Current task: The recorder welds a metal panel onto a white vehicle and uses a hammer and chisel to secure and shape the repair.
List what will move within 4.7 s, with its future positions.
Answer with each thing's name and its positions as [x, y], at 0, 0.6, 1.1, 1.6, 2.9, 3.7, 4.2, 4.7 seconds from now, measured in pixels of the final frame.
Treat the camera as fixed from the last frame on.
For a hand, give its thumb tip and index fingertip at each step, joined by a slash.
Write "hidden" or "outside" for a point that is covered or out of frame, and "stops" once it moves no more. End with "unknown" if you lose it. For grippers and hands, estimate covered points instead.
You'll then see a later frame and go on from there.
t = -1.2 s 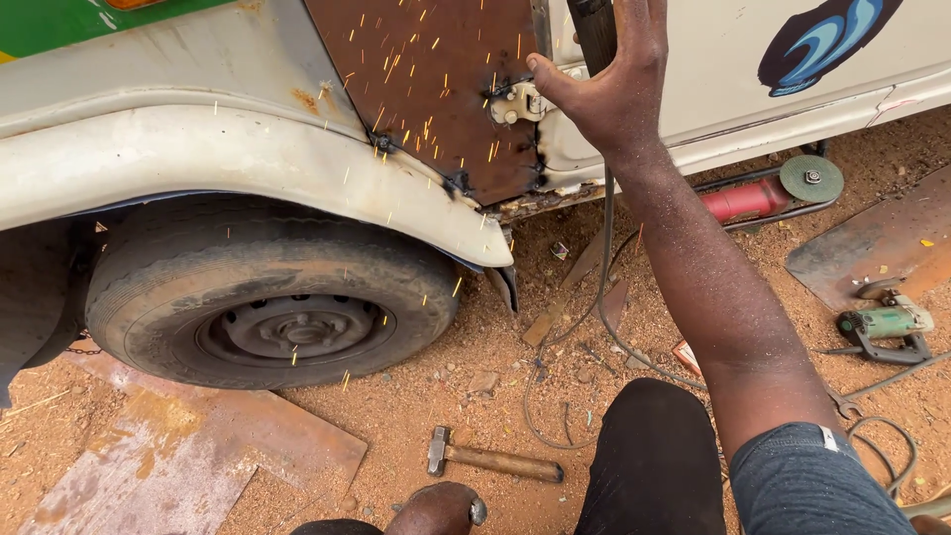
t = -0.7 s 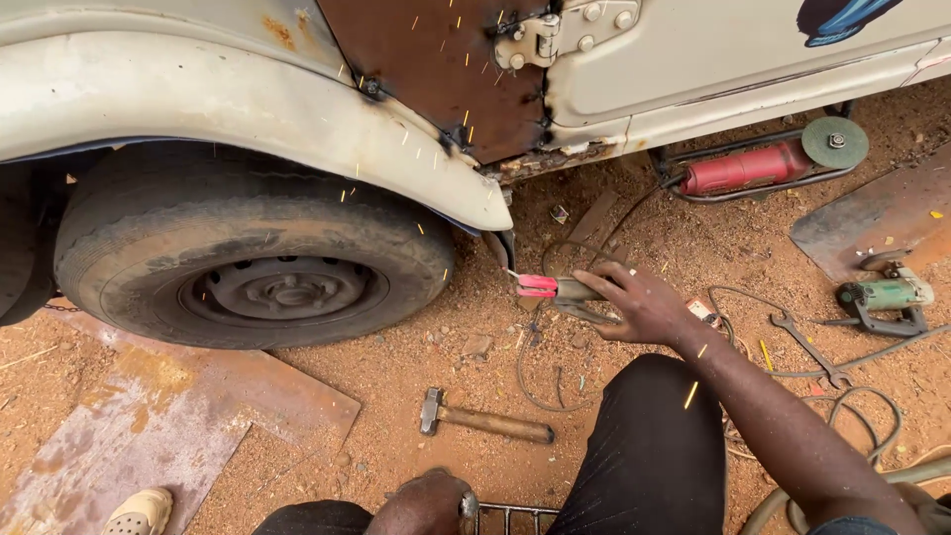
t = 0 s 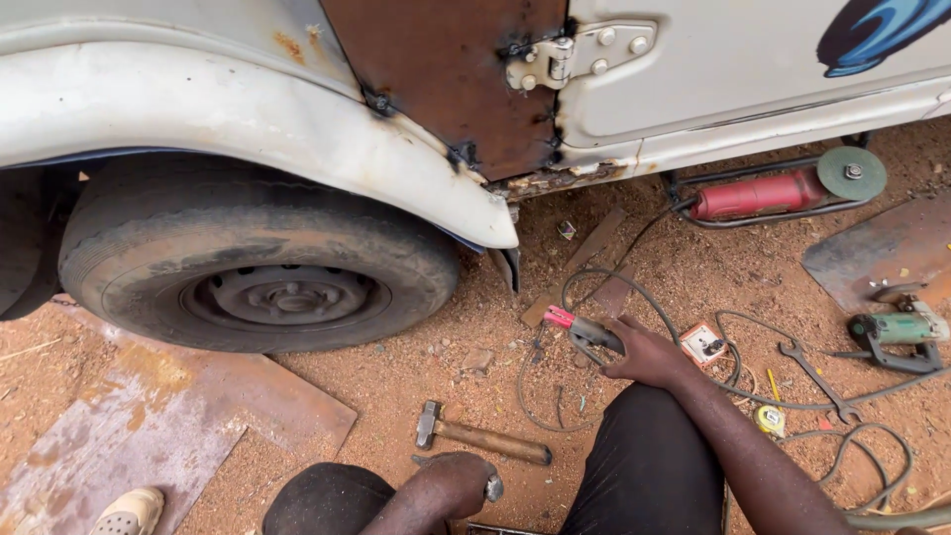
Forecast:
welding electrode holder with red tip: [585, 331] [576, 343] [580, 354] [595, 356] [461, 351] [455, 340] stops
blue steel chisel: [489, 484] [485, 410] [504, 475] [453, 351] [405, 261] [416, 208] [417, 218] [425, 222]
wooden-handled hammer: [475, 437] [475, 437] [475, 437] [475, 437] [475, 437] [437, 414] [439, 372] [402, 293]
left hand: [472, 495]/[479, 494] [490, 429]/[486, 408] [503, 485]/[508, 462] [473, 391]/[478, 383] [436, 273]/[420, 281] [438, 226]/[433, 231] [440, 238]/[438, 237] [454, 245]/[447, 245]
right hand: [603, 377]/[601, 317] [601, 380]/[605, 326] [597, 390]/[597, 335] [597, 392]/[599, 338] [486, 391]/[463, 361] [455, 463]/[466, 449] [527, 477]/[528, 430] [455, 367]/[475, 348]

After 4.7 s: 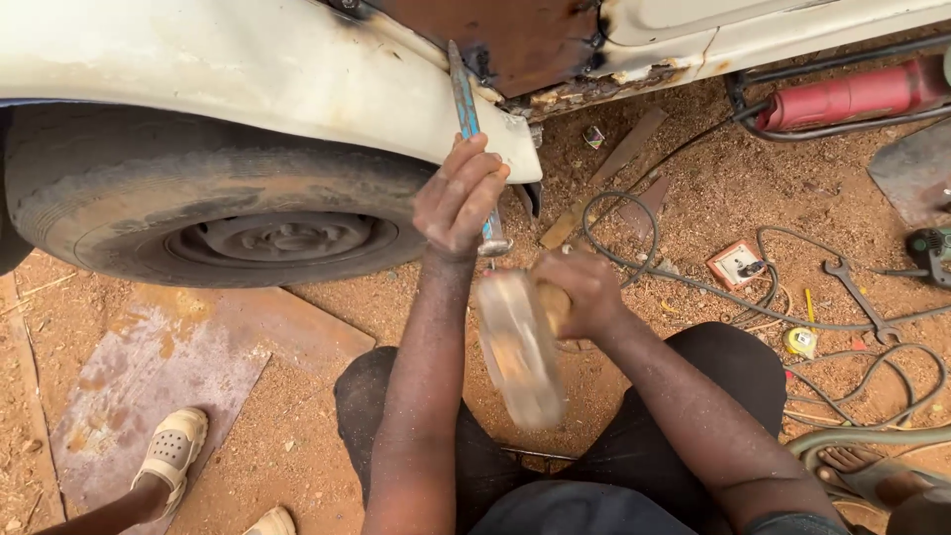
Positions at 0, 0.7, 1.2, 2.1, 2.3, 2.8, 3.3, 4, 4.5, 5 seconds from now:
blue steel chisel: [473, 143] [466, 129] [443, 125] [406, 110] [408, 112] [397, 115] [403, 113] [380, 99] [372, 102] [369, 100]
wooden-handled hammer: [532, 334] [555, 356] [524, 359] [491, 340] [504, 400] [483, 399] [495, 379] [507, 348] [452, 324] [451, 331]
left hand: [510, 170]/[501, 170] [508, 155]/[498, 162] [485, 149]/[475, 158] [447, 129]/[441, 138] [451, 133]/[440, 139] [439, 129]/[431, 145] [445, 122]/[437, 135] [424, 118]/[416, 131] [410, 116]/[395, 132] [409, 114]/[392, 131]
right hand: [510, 307]/[532, 286] [524, 338]/[541, 310] [526, 326]/[535, 309] [520, 324]/[513, 305] [502, 370]/[519, 340] [500, 353]/[517, 338] [496, 328]/[516, 307] [526, 320]/[532, 300] [484, 287]/[500, 271] [491, 297]/[495, 271]

